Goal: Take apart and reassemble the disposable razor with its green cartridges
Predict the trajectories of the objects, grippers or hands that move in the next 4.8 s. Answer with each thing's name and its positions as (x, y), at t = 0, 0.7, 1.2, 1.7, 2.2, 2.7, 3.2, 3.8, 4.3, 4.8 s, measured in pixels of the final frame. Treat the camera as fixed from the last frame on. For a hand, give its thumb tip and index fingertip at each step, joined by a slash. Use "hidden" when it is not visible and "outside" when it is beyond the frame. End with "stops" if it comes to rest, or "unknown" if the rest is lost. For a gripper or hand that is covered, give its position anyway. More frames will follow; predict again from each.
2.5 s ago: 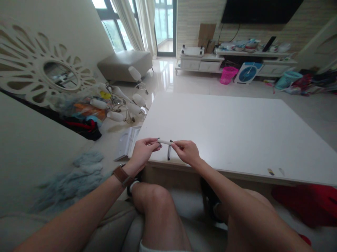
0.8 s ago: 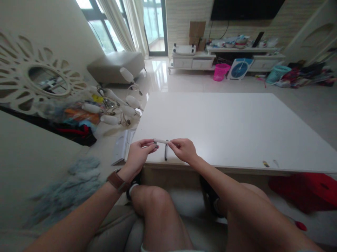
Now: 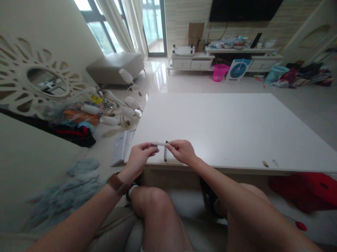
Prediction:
thin white cleaning stick: (160, 144) (160, 144) (159, 144) (160, 143) (167, 135) (165, 138) (160, 144) (161, 143) (161, 148) (161, 143)
left hand: (159, 147)/(158, 146) (158, 147)/(157, 145) (158, 147)/(158, 144) (156, 145)/(154, 142) (156, 144)/(155, 142) (157, 144)/(156, 143) (153, 141)/(152, 141) (154, 142)/(153, 143) stops
right hand: (167, 145)/(170, 151) (167, 145)/(170, 151) (166, 146)/(171, 153) (167, 144)/(171, 150) (171, 140)/(173, 145) (171, 140)/(173, 145) (166, 146)/(169, 151) (168, 146)/(170, 151) (167, 147)/(171, 153) (169, 143)/(172, 149)

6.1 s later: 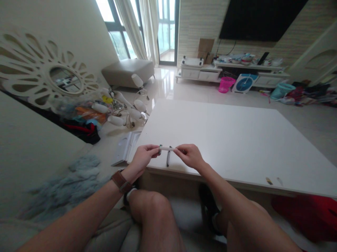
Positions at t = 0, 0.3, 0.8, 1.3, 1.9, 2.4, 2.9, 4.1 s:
thin white cleaning stick: (167, 149) (167, 151) (172, 143) (168, 148) (169, 147) (168, 146) (162, 167) (169, 155)
right hand: (175, 147)/(177, 153) (175, 148)/(177, 153) (176, 147)/(178, 151) (175, 149)/(178, 155) (174, 149)/(178, 155) (174, 149)/(178, 154) (168, 167)/(166, 164) (176, 157)/(175, 157)

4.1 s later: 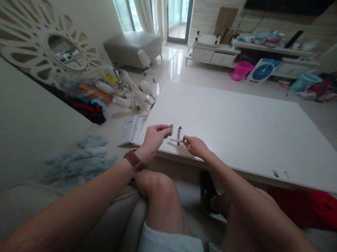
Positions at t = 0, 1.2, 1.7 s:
thin white cleaning stick: (177, 141) (172, 146) (174, 144)
right hand: (184, 143)/(183, 142) (182, 148)/(178, 148) (180, 148)/(176, 148)

